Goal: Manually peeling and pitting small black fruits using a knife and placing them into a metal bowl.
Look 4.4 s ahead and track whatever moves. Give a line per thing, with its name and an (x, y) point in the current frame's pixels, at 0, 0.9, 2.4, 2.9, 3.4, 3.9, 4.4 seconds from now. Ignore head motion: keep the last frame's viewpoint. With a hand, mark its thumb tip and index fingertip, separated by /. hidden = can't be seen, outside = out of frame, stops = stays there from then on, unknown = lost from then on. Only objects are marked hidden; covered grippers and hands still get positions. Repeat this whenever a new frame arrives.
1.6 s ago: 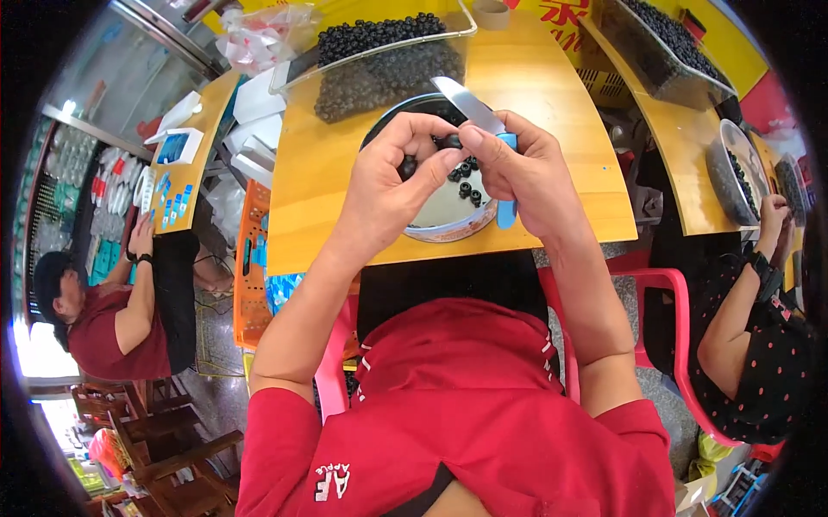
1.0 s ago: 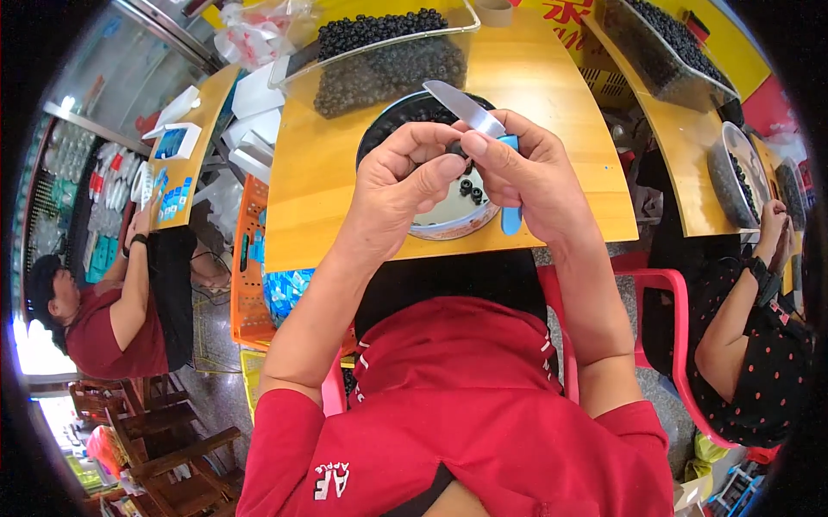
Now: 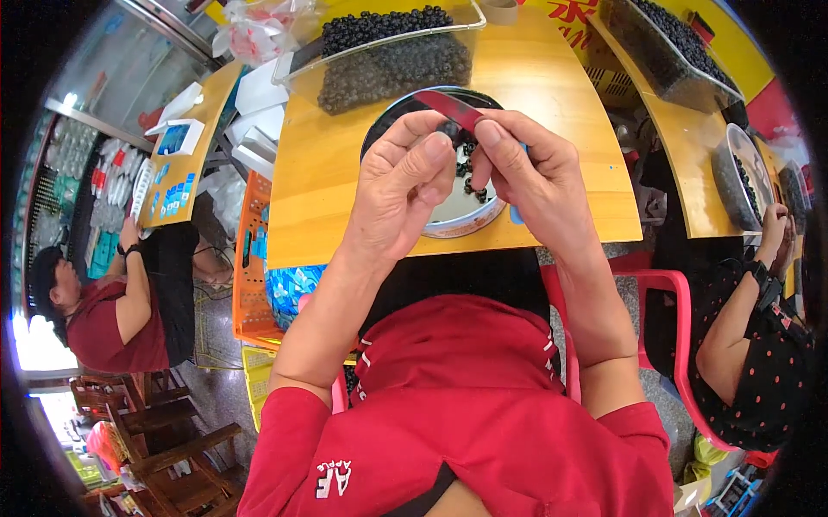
blue-handled knife: (489, 128) (509, 114) (508, 130) (502, 129) (484, 138) stops
handful of small black fruits: (419, 153) hidden (424, 163) (421, 165) (404, 167) stops
left hand: (429, 135)/(445, 121) (433, 162)/(419, 159) (473, 153)/(475, 132) (462, 156)/(466, 135) (448, 156)/(446, 145) (450, 161)/(450, 144) (440, 155)/(445, 142)
right hand: (488, 129)/(462, 116) (503, 109)/(480, 107) (487, 132)/(471, 124) (488, 131)/(464, 120) (482, 138)/(456, 121) (483, 140)/(456, 129) (477, 136)/(455, 130)

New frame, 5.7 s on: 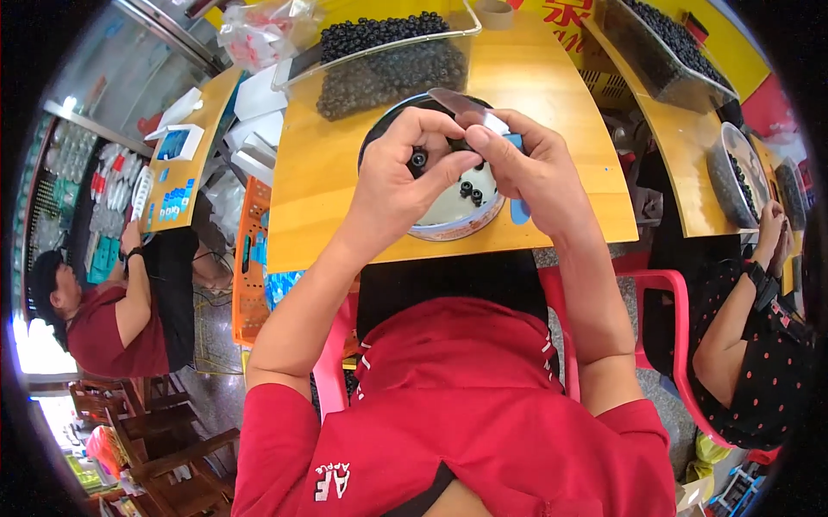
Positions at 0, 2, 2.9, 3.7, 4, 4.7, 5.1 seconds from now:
blue-handled knife: (506, 134) (486, 134) (528, 123) (499, 132) (494, 128) (487, 141) (507, 115)
handful of small black fruits: (419, 158) (406, 186) (425, 141) (410, 152) (410, 159) (407, 166) (400, 151)
left hand: (468, 159)/(453, 134) (410, 130)/(433, 140) (466, 147)/(461, 126) (460, 151)/(459, 131) (453, 152)/(455, 134) (453, 165)/(453, 153) (413, 114)/(431, 127)
right hand: (477, 133)/(464, 123) (484, 128)/(453, 119) (502, 107)/(487, 95) (474, 133)/(460, 120) (485, 124)/(463, 118) (482, 139)/(458, 130) (507, 112)/(483, 107)

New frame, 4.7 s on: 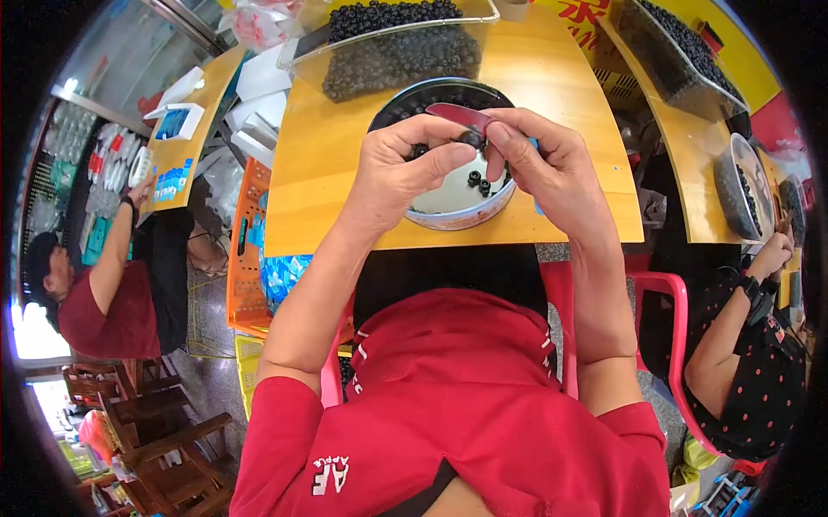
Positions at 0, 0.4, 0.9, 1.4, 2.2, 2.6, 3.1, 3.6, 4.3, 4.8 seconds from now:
blue-handled knife: (503, 131) (525, 105) (534, 104) (526, 119) (527, 118) (528, 122) (526, 122) (509, 122) (510, 115) (526, 104)
handful of small black fruits: (418, 151) (410, 135) (420, 135) (430, 136) (432, 140) (431, 145) (422, 152) (410, 150) (418, 158) (425, 150)
left hand: (466, 152)/(467, 140) (427, 98)/(445, 112) (450, 152)/(442, 145) (461, 128)/(469, 128) (477, 127)/(483, 118) (478, 136)/(483, 115) (469, 143)/(474, 119) (453, 141)/(456, 121) (424, 107)/(453, 118) (472, 177)/(464, 164)
right hand: (499, 128)/(473, 117) (526, 102)/(500, 96) (530, 100)/(502, 95) (495, 116)/(487, 104) (500, 121)/(492, 110) (502, 119)/(495, 117) (494, 118)/(486, 120) (500, 112)/(474, 109) (501, 113)/(473, 106) (528, 100)/(499, 96)

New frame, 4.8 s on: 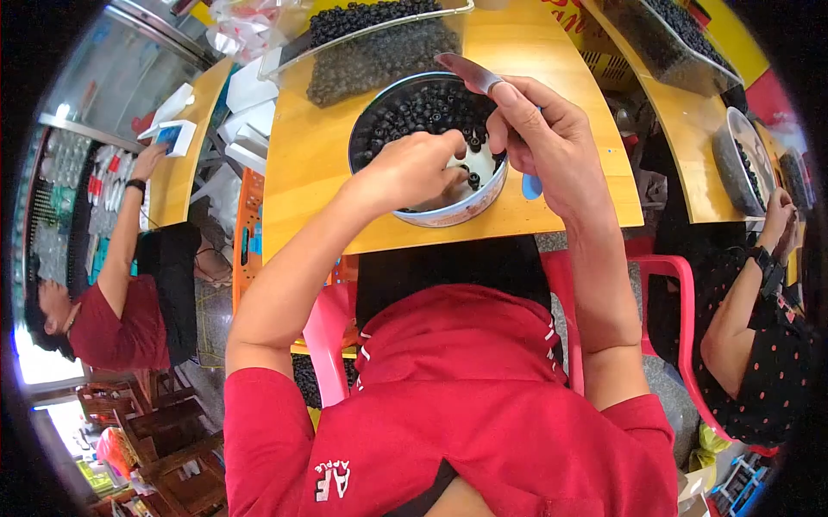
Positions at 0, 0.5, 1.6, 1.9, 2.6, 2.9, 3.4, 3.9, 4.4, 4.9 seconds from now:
blue-handled knife: (505, 93) (508, 112) (501, 114) (501, 115) (482, 124) (482, 123) (474, 122) (476, 119) (503, 92) (518, 83)
handful of small black fruits: (405, 150) (412, 143) (407, 155) (405, 158) (393, 157) (390, 159) (389, 156) (392, 156) (415, 159) (447, 141)
left hand: (461, 172)/(453, 159) (459, 136)/(458, 123) (449, 145)/(455, 123) (452, 142)/(454, 119) (440, 139)/(443, 126) (438, 144)/(441, 128) (428, 136)/(431, 121) (421, 138)/(427, 118) (444, 118)/(452, 140) (469, 148)/(468, 133)
right hand: (505, 88)/(476, 87) (477, 108)/(468, 103) (472, 113)/(456, 104) (470, 119)/(458, 106) (474, 120)/(449, 105) (476, 121)/(451, 112) (472, 118)/(443, 111) (470, 118)/(447, 112) (506, 89)/(479, 94) (515, 81)/(492, 81)

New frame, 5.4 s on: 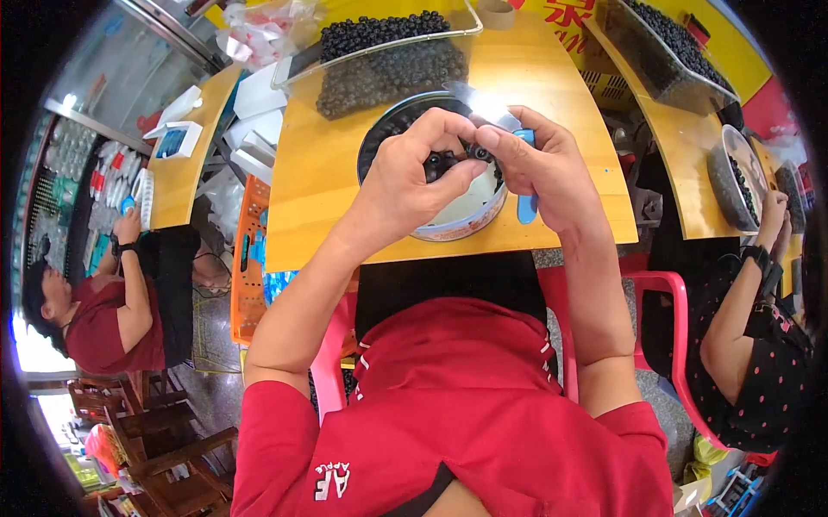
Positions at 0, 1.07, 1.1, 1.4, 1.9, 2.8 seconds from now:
blue-handled knife: (516, 128) (503, 136) (503, 136) (503, 139) (480, 143) (521, 118)
handful of small black fruits: (439, 164) (414, 168) (414, 169) (413, 170) (405, 164) (243, 280)
left hand: (477, 169)/(473, 137) (457, 166)/(459, 144) (455, 166)/(458, 145) (451, 169)/(458, 148) (437, 155)/(444, 141) (232, 253)/(246, 267)
right hand: (490, 131)/(478, 123) (474, 150)/(464, 130) (473, 150)/(463, 130) (475, 148)/(462, 132) (475, 142)/(449, 124) (517, 111)/(495, 98)

